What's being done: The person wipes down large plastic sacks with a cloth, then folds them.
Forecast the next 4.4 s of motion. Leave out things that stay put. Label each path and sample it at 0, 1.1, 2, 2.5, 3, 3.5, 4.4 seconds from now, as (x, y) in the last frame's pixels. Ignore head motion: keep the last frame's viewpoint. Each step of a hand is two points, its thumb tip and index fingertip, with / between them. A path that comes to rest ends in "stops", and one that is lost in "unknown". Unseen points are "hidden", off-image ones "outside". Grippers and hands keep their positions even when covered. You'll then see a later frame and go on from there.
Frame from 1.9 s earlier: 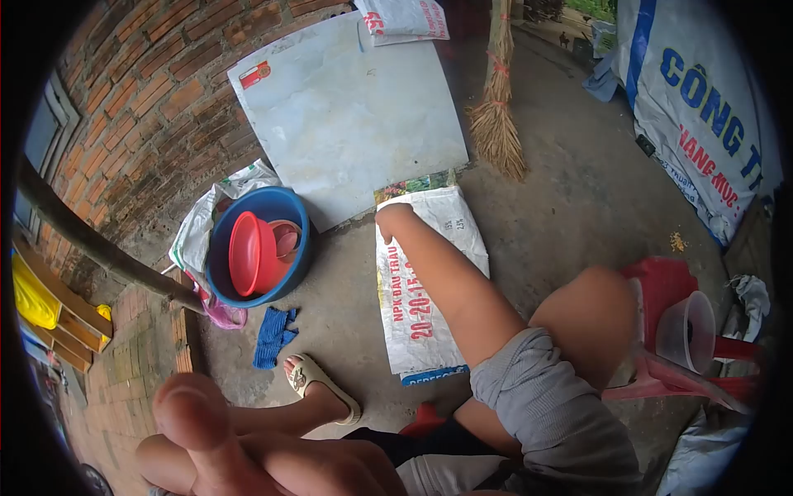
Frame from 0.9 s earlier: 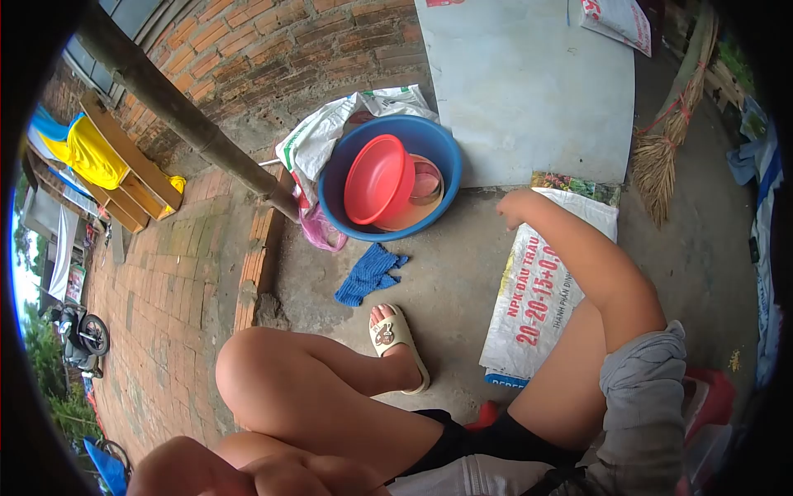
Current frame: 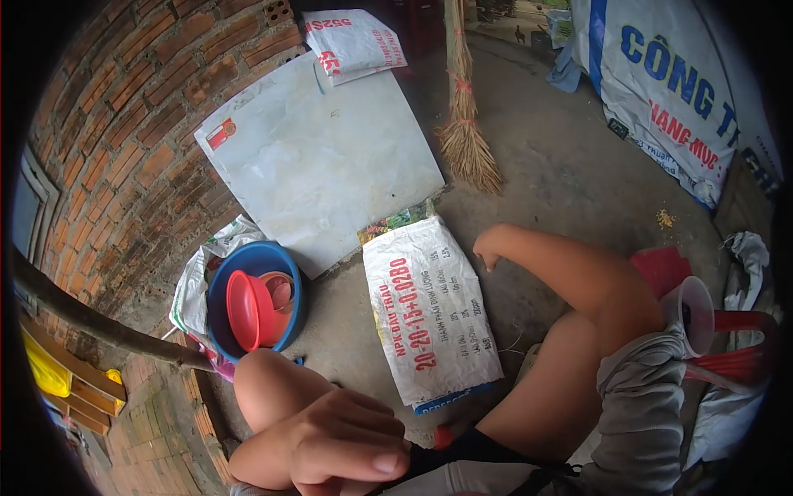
white woven sack with red 552SF print: (353, 45) hidden (377, 90) (332, 258) (358, 248) (422, 246) (412, 236)
left hand: outside/(394, 460) (345, 132)/(343, 119) (354, 128)/(363, 126) (287, 207)/(299, 201) (301, 163)/(306, 157) (406, 182)/(412, 153) outside
right hand: (490, 274)/(480, 259) (426, 298)/(428, 272) (425, 297)/(428, 271) (441, 278)/(442, 275) (415, 175)/(435, 184) (381, 221)/(377, 185) (415, 174)/(419, 170)

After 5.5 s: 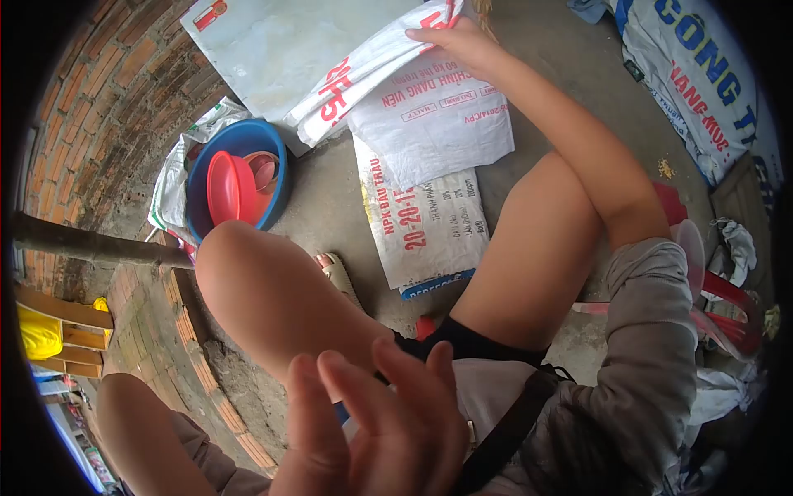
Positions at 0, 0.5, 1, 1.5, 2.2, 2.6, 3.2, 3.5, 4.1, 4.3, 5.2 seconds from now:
white woven sack with red 552SF print: (409, 97) (405, 95) (410, 91) (424, 79) (420, 107) (438, 86) (414, 118) (414, 122) (420, 125) (431, 124) (416, 123)
left hand: (361, 397)/(417, 364) (397, 105)/(371, 22) (364, 40)/(360, 39) (328, 32)/(340, 34) outside/(387, 20) (374, 83)/(382, 67) (400, 57)/(395, 70) (402, 53)/(388, 73) (385, 37)/(393, 41) (368, 21)/(381, 24) (391, 93)/(391, 27)
right hand: (407, 36)/(409, 33) (398, 19)/(397, 15) (439, 17)/(427, 10) (459, 5)/outside (369, 85)/(376, 19) (411, 20)/outside (382, 72)/(384, 51) (392, 96)/(383, 73) (400, 66)/(392, 24) (396, 98)/(387, 25) (418, 63)/(396, 32)

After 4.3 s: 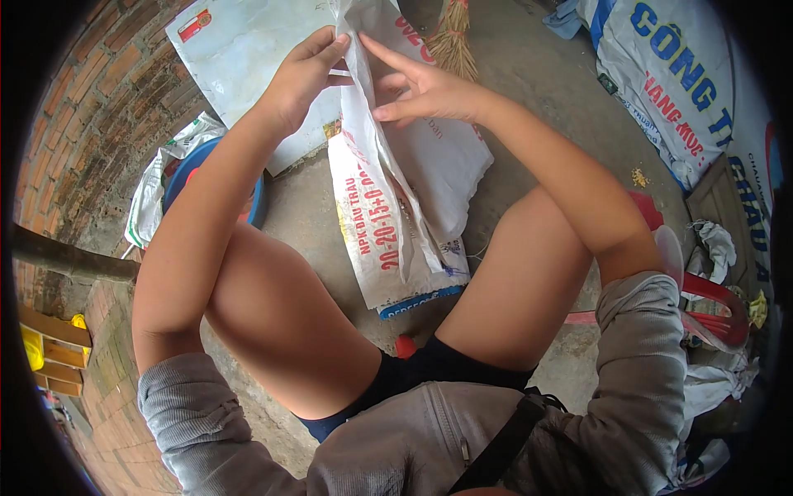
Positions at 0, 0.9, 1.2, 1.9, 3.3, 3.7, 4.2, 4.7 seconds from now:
white woven sack with red 552SF print: (409, 143) (394, 142) (402, 136) (389, 130) (372, 121) (391, 123) (395, 86) (391, 118)
left hand: (350, 39)/(362, 42) (370, 112)/(372, 45) (315, 78)/(324, 48) (273, 43)/(267, 39) (279, 18)/(255, 25) (285, 132)/(263, 142) (246, 40)/(252, 47) (276, 81)/(263, 103)
right hand: (376, 117)/(369, 43) (398, 81)/(377, 51) (434, 50)/(423, 41) (487, 65)/(487, 44) (511, 24)/(496, 39) (491, 41)/(480, 66) (516, 11)/(514, 4) (520, 74)/(530, 95)

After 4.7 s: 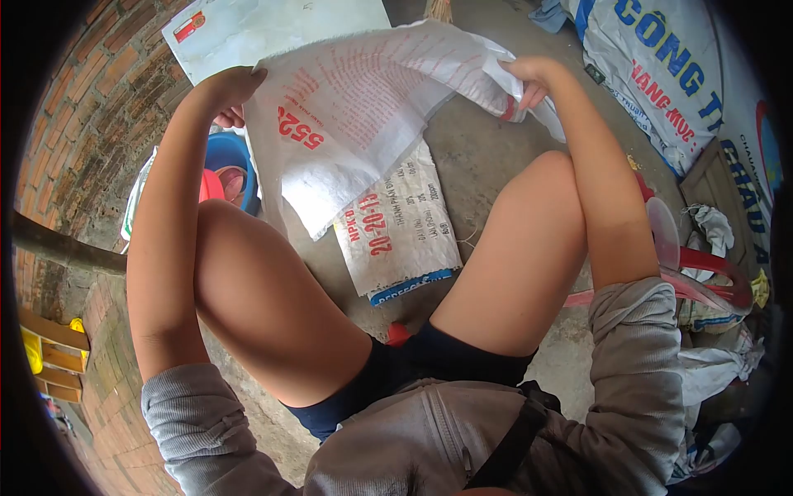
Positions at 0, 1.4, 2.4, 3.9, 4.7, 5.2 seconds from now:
white woven sack with red 552SF print: (372, 99) (406, 70) (413, 208) stops
left hand: (264, 67)/(252, 90) (276, 39)/(271, 42) (340, 320)/(342, 293) (305, 171)/(292, 156) (310, 187)/(295, 177) (292, 202)/(277, 201)
right hand: (495, 53)/(508, 74) (542, 48)/(549, 47) (482, 114)/(459, 101) (417, 184)/(433, 161) unknown

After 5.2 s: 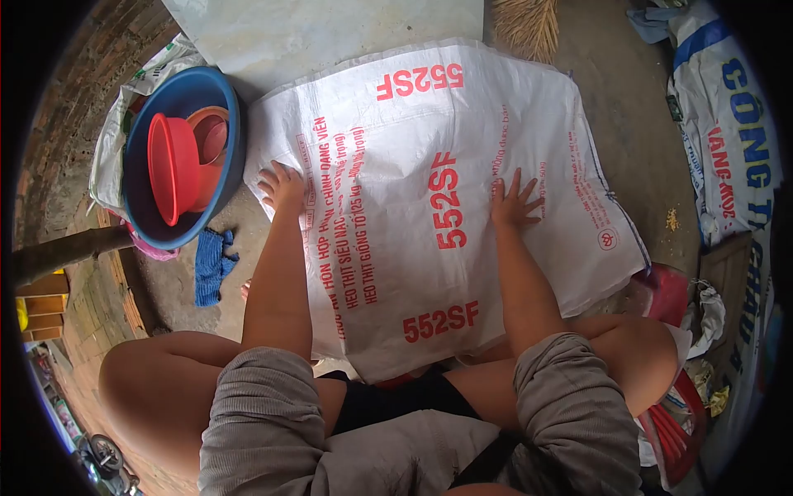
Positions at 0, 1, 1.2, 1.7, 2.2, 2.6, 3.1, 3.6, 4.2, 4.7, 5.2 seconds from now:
blue cloth: (213, 264) (218, 246) (241, 244) (372, 170) (376, 156) (291, 119) (438, 168) (335, 103) (422, 175) (381, 189) (461, 189)
left hand: (292, 169)/(272, 162) (224, 248)/(214, 250) (226, 205)/(221, 212) (421, 181)/(406, 140) (407, 172)/(415, 149) (295, 137)/(299, 111) (460, 178)/(480, 161) (338, 124)/(342, 97) (429, 186)/(444, 172) (385, 163)/(372, 140) unknown
right hand: (497, 181)/(519, 170) (437, 190)/(460, 168) (438, 192)/(460, 169) (450, 185)/(472, 167) (450, 188)/(472, 168) (451, 188)/(472, 168) (449, 194)/(470, 173) (452, 189)/(473, 168) (453, 189)/(476, 169) (447, 169)/(456, 157) (490, 164)/(471, 154)

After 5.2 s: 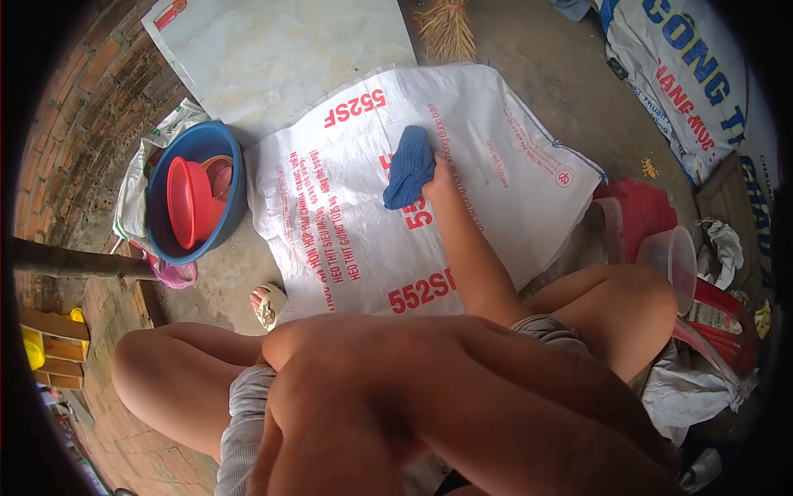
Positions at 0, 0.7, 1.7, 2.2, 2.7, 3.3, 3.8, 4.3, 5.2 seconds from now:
blue cloth: (409, 169) (403, 192) (426, 160) (369, 186) (402, 166) (354, 201) (490, 171) (395, 175) (444, 106)
right hand: (432, 148)/(415, 145) (424, 169)/(406, 169) (446, 129)/(454, 140) (356, 216)/(344, 195) (391, 172)/(390, 160) (348, 223)/(333, 211) (466, 168)/(478, 153) (403, 187)/(387, 176) (436, 118)/(425, 99)

